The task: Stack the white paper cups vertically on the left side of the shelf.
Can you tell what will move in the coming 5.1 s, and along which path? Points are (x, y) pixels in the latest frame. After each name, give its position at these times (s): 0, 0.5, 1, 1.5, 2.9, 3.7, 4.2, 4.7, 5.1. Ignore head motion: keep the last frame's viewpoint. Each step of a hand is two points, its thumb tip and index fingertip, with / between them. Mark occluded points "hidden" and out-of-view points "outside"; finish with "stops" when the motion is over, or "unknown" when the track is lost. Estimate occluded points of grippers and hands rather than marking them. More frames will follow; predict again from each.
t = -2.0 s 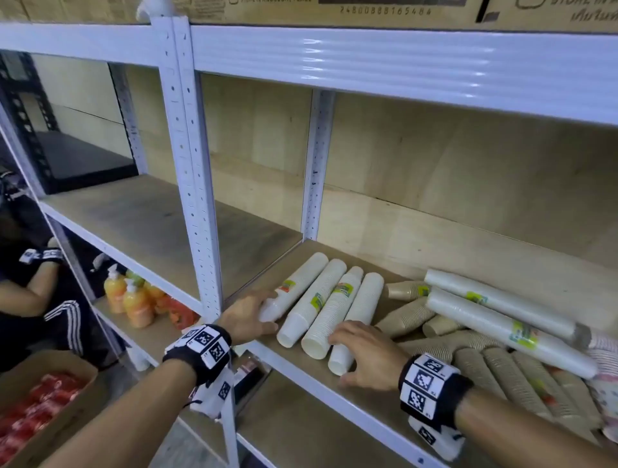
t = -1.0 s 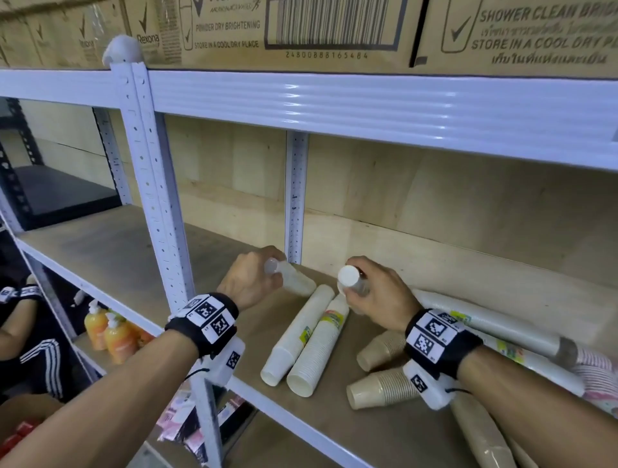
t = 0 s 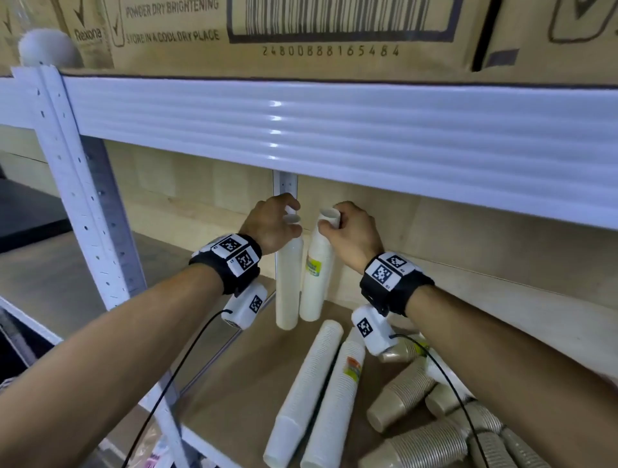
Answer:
white paper cup stack: (288, 273) (282, 277) (280, 282) (276, 282) (277, 282) (283, 345) stops
white paper cup stack: (318, 265) (306, 278) (305, 280) (303, 280) (303, 283) (313, 310) stops
white paper cup stack: (304, 392) (304, 392) (304, 392) (304, 392) (304, 392) (304, 392) (305, 393) (306, 381) (302, 368)
white paper cup stack: (335, 402) (335, 402) (335, 402) (335, 402) (335, 402) (335, 402) (334, 412) (323, 411) (316, 404)
left hand: (300, 226)/(300, 210) (303, 232)/(297, 221) (302, 231)/(295, 219) (296, 232)/(296, 224) (297, 231)/(295, 221) (300, 288)/(297, 273) (303, 416)/(298, 378) (289, 423)/(292, 370) (266, 415)/(274, 365)
right hand: (322, 220)/(325, 213) (307, 239)/(318, 231) (305, 237)/(312, 230) (307, 238)/(311, 230) (308, 240)/(313, 231) (354, 355)/(344, 314) (363, 394)/(345, 345) (346, 396)/(346, 362) (355, 387)/(345, 356)

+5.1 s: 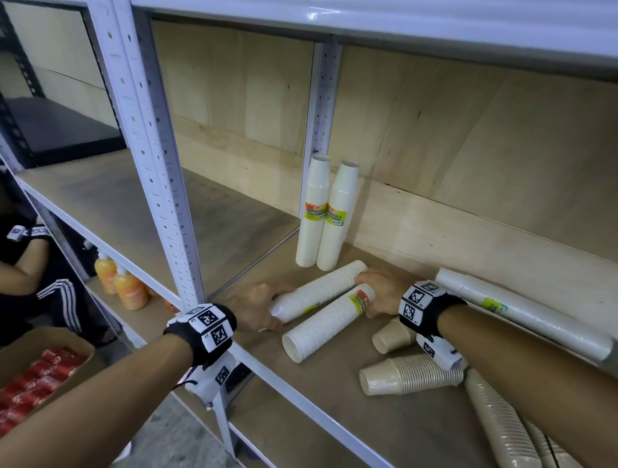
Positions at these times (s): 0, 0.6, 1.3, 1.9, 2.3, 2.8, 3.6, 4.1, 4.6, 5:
white paper cup stack: (319, 291) (313, 269) (310, 236) (320, 240) (322, 241) (314, 227) stops
white paper cup stack: (328, 323) (333, 294) (357, 250) (357, 249) (354, 247) (342, 234) (348, 232) stops
white paper cup stack: (521, 314) (521, 314) (521, 314) (521, 314) (521, 314) (521, 314) (521, 314) (521, 314) (521, 314) outside
white paper cup stack: (522, 345) (522, 345) (522, 345) (522, 345) (522, 345) (522, 345) (522, 345) (522, 345) (522, 345) (506, 337)
left hand: (283, 325)/(293, 287) (280, 271)/(290, 248) (331, 194)/(335, 171) (339, 198)/(336, 175) (339, 195)/(340, 180) (332, 179)/(331, 163) (358, 159)/(352, 150) (465, 207)/(466, 195) (479, 287)/(483, 267) (461, 298)/(470, 282)
right hand: (366, 316)/(359, 289) (379, 296)/(375, 270) (359, 213)/(356, 194) (356, 198)/(363, 184) (352, 195)/(354, 182) (349, 188)/(343, 178) (367, 182)/(363, 162) (488, 237)/(489, 219) (550, 348)/(559, 322) (583, 398)/(582, 359)

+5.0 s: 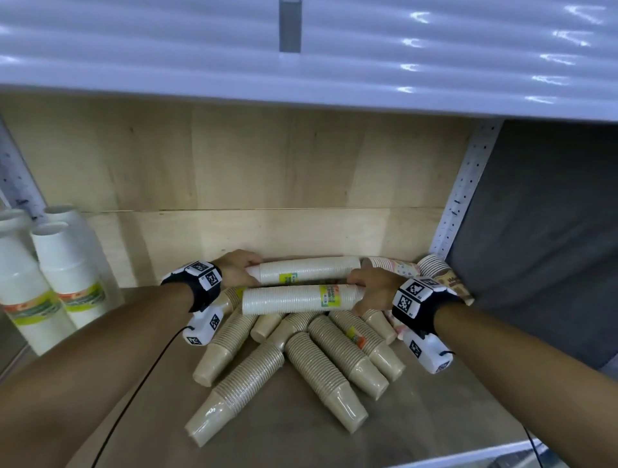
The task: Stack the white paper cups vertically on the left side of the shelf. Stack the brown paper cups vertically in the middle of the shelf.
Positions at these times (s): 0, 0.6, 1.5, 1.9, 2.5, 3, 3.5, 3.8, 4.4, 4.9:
white paper cup stack: (303, 271) (301, 270) (113, 275) outside outside outside outside outside outside outside
white paper cup stack: (302, 299) (304, 296) (237, 259) (116, 321) outside outside outside outside hidden hidden
left hand: (261, 287)/(265, 268) (263, 273)/(262, 254) (164, 154)/(170, 133) (27, 236)/(20, 217) outside (4, 285)/(9, 268) (1, 283)/(11, 266) (10, 281)/(17, 262) (42, 229)/(42, 209) (184, 258)/(183, 250)
right hand: (354, 314)/(348, 286) (358, 305)/(349, 277) (247, 196)/(246, 169) (135, 219)/(125, 186) (59, 287)/(44, 250) (28, 283)/(19, 267) (40, 266)/(41, 258) (34, 261)/(47, 256) (86, 259)/(92, 226) (205, 343)/(205, 305)

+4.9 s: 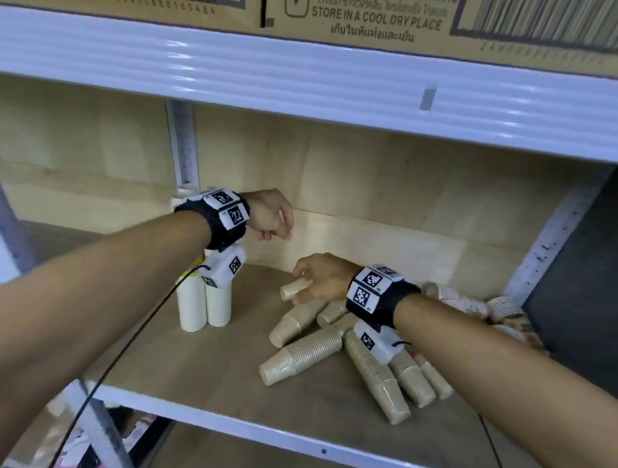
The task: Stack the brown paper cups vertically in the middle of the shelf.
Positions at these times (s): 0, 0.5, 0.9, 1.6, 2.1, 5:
brown paper cup stack: (296, 321) (296, 321) (300, 313) (281, 283) (277, 303) (269, 263)
brown paper cup stack: (301, 355) (293, 359) (290, 359) (292, 310) (303, 299) (288, 258)
left hand: (289, 237)/(288, 232) (287, 330)/(292, 317) (289, 342)/(297, 315) (281, 281)/(286, 272) (288, 279)/(291, 269) (275, 232)/(273, 228)
right hand: (292, 302)/(294, 277) (288, 371)/(290, 345) (292, 378)/(290, 339) (295, 333)/(298, 303) (297, 298)/(310, 276) (280, 241)/(282, 241)

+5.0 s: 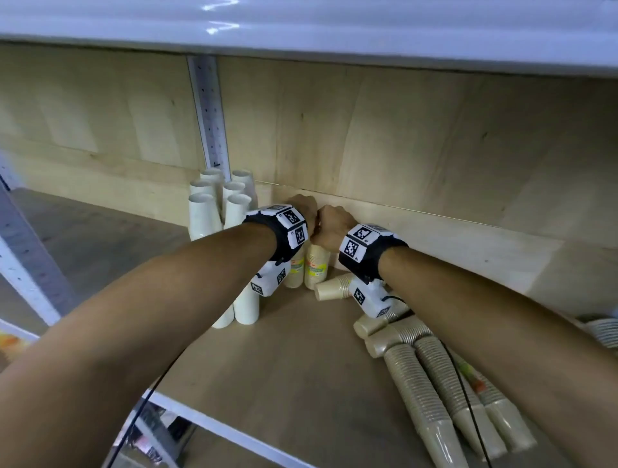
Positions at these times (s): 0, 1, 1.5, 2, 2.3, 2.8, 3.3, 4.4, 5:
brown paper cup stack: (295, 265) (289, 247) stops
brown paper cup stack: (335, 288) (335, 288) (343, 290) (353, 282) (351, 280) (347, 284) (341, 292) (330, 317) (331, 316)
brown paper cup stack: (377, 321) (377, 321) (370, 324) (365, 317) (358, 313) (355, 300) (369, 306) (361, 328) (362, 329)
left hand: (307, 223)/(306, 218) (339, 224)/(347, 214) (339, 286)/(346, 271) (335, 298)/(341, 275) (335, 294)/(342, 273) (338, 295)/(343, 284) (338, 267)/(347, 256) (343, 274)/(350, 260) (342, 275)/(350, 260)
right hand: (312, 235)/(315, 234) (350, 266)/(345, 252) (369, 319)/(365, 294) (363, 323)/(361, 305) (366, 331)/(356, 310) (364, 315)/(356, 299) (360, 276)/(360, 252) (359, 267)/(369, 255) (364, 272)/(365, 263)

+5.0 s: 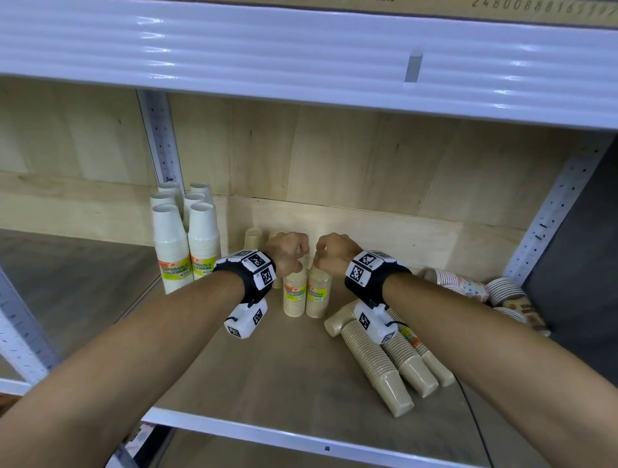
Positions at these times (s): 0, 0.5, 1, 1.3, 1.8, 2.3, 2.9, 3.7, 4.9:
brown paper cup stack: (295, 289) (284, 287) (253, 277) (255, 276) (252, 270) stops
brown paper cup stack: (319, 289) (308, 287) (280, 273) (278, 271) (275, 272) (275, 272) (275, 272) (275, 272) hidden
brown paper cup stack: (342, 318) (342, 318) (342, 318) (342, 318) (342, 318) (342, 318) (357, 311) (360, 293) (336, 286)
brown paper cup stack: (409, 364) (409, 364) (409, 364) (409, 364) (409, 364) (409, 364) (395, 349) (394, 324) (361, 289)
left hand: (300, 267)/(305, 254) (290, 264)/(295, 252) (262, 251)/(263, 246) (261, 246)/(263, 242) (277, 238)/(279, 227) (347, 290)/(349, 276) (334, 336)/(348, 311) (345, 280)/(347, 270) (347, 261)/(354, 252)
right hand: (318, 262)/(319, 255) (307, 260)/(306, 250) (282, 252)/(280, 247) (277, 254)/(277, 248) (308, 257)/(311, 246) (373, 315)/(376, 304) (405, 371)/(410, 347) (414, 321)/(420, 310) (365, 260)/(359, 250)

